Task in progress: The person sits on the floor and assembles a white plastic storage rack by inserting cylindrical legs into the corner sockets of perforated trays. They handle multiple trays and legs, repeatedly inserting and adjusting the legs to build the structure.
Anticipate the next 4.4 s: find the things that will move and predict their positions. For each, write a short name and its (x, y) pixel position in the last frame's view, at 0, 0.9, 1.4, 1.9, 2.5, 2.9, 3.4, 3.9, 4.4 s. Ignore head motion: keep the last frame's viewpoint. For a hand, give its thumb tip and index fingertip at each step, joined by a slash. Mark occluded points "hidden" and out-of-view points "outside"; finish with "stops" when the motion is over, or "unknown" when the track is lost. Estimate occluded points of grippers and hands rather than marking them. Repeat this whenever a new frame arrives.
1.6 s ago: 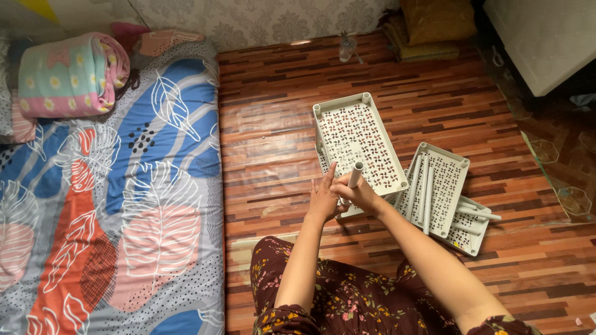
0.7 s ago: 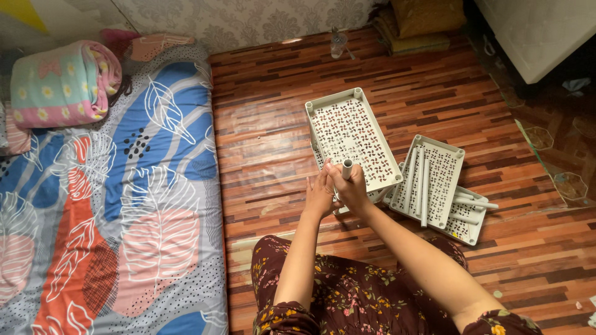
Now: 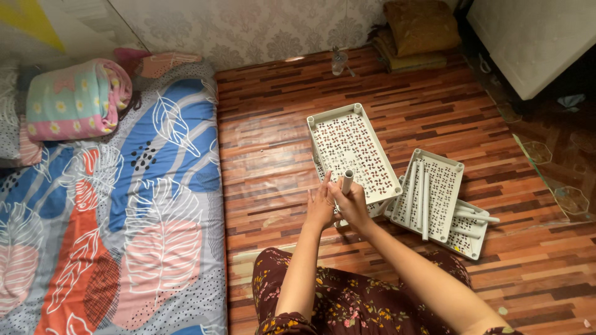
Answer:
left hand: (338, 215)/(339, 177) (338, 202)/(341, 179) (342, 218)/(342, 185) (345, 215)/(341, 178) (345, 215)/(336, 176) (339, 198)/(336, 179) (341, 215)/(344, 187) (343, 215)/(338, 180) (343, 220)/(335, 177)
right hand: (331, 185)/(336, 201) (332, 187)/(333, 198) (326, 196)/(334, 205) (335, 180)/(340, 193) (324, 184)/(336, 198) (331, 189)/(331, 203) (327, 204)/(335, 211) (332, 179)/(339, 192) (328, 184)/(344, 196)

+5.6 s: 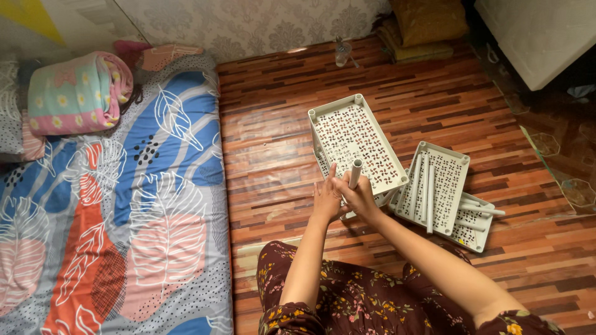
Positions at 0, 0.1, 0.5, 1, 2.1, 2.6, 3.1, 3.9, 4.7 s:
left hand: (346, 208)/(346, 174) (347, 208)/(343, 170) (348, 212)/(344, 172) (346, 204)/(349, 174) (345, 208)/(347, 176) (344, 202)/(348, 175) (345, 210)/(347, 175) (346, 196)/(341, 167) (346, 209)/(338, 173)

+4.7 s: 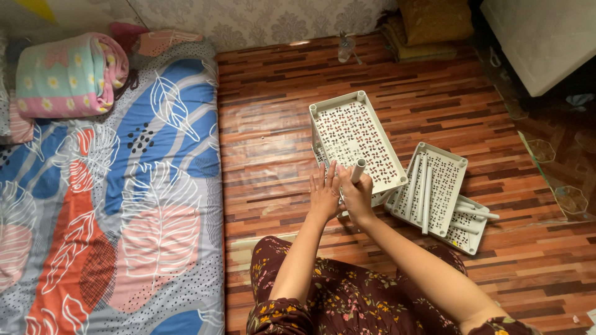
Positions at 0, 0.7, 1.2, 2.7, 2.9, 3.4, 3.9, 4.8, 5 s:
white cylindrical plastic leg: (355, 177) (352, 175) (354, 175) (354, 181) (349, 175) (348, 175) (348, 178) (403, 158) (434, 173)
left hand: (345, 206)/(339, 170) (344, 207)/(340, 169) (345, 206)/(338, 171) (344, 204)/(339, 176) (344, 205)/(341, 172) (342, 189)/(343, 170) (345, 204)/(340, 176) (345, 207)/(338, 182) (345, 203)/(338, 182)
right hand: (341, 170)/(344, 188) (332, 178)/(342, 190) (337, 166)/(339, 185) (334, 184)/(340, 196) (333, 191)/(346, 197) (332, 180)/(337, 188) (331, 183)/(340, 194) (394, 156)/(397, 162) (425, 176)/(429, 170)

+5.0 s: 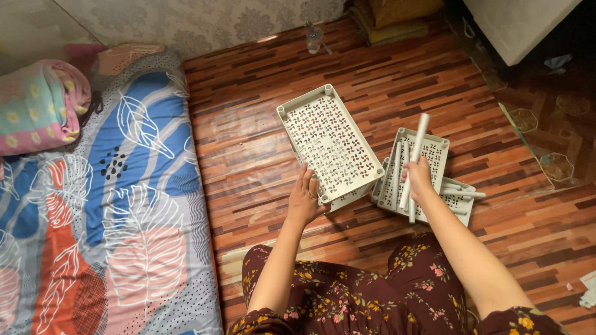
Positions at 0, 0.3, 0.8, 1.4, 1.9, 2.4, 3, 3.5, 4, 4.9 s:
white cylindrical plastic leg: (414, 161) (415, 176) (415, 164) (405, 159) stops
left hand: (327, 203)/(317, 183) (324, 203)/(316, 183) (321, 205)/(315, 184) (329, 203)/(320, 189) (329, 205)/(324, 185) (326, 204)/(323, 192) (316, 201)/(311, 185) (352, 198)/(346, 188) (364, 188)/(352, 191) (361, 185)/(349, 191)
right hand: (406, 164)/(409, 157) (409, 186)/(413, 167) (403, 172)/(406, 156) (326, 199)/(315, 179) (323, 197)/(309, 188) (327, 206)/(312, 180) (354, 200)/(349, 186) (351, 190)/(345, 190) (348, 193)/(353, 191) (342, 194)/(345, 187)

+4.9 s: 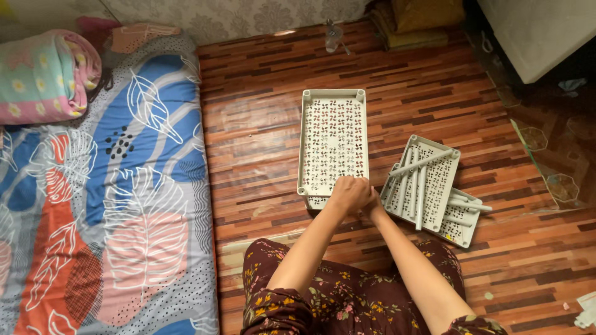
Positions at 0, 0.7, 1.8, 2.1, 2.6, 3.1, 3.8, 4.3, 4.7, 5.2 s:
white perforated plastic rack: (333, 143) (335, 145) (340, 139) (342, 141) stops
left hand: (373, 185)/(360, 190) (305, 183)/(292, 171) (335, 194)/(331, 184) (335, 192)/(332, 181) (333, 195)/(336, 186) (334, 195)/(336, 186) (339, 200)/(333, 189) stops
right hand: (351, 193)/(353, 187) (370, 197)/(365, 181) (338, 207)/(317, 186) (339, 199)/(333, 190) (337, 192)/(337, 196) (337, 192)/(338, 195) (321, 192)/(317, 188) (318, 190)/(317, 190) (321, 191)/(319, 191) (318, 188)/(323, 190)

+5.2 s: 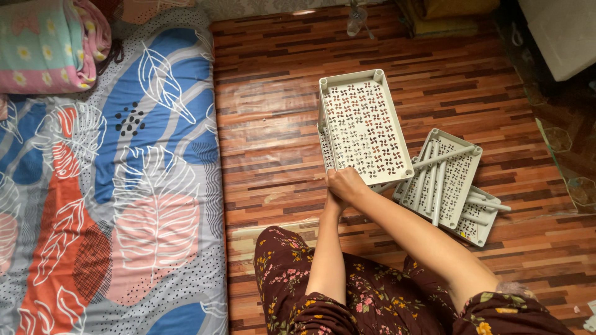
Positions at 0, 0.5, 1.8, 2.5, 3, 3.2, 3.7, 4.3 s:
white perforated plastic rack: (365, 129) (365, 128) (362, 129) (364, 128) (361, 129) (358, 133) (363, 137) (358, 140)
left hand: (358, 190)/(348, 178) (354, 188)/(351, 181) (344, 179)/(341, 169) (359, 190)/(357, 177) (388, 187)/(381, 183) (393, 190)/(388, 185) (404, 188)/(397, 186) (399, 186)/(393, 185)
right hand: (334, 177)/(338, 179) (330, 177)/(336, 180) (383, 176)/(381, 172) (403, 182)/(419, 162) (355, 194)/(361, 181) (366, 187)/(372, 181) (380, 181)/(389, 183) (375, 191)/(386, 181)

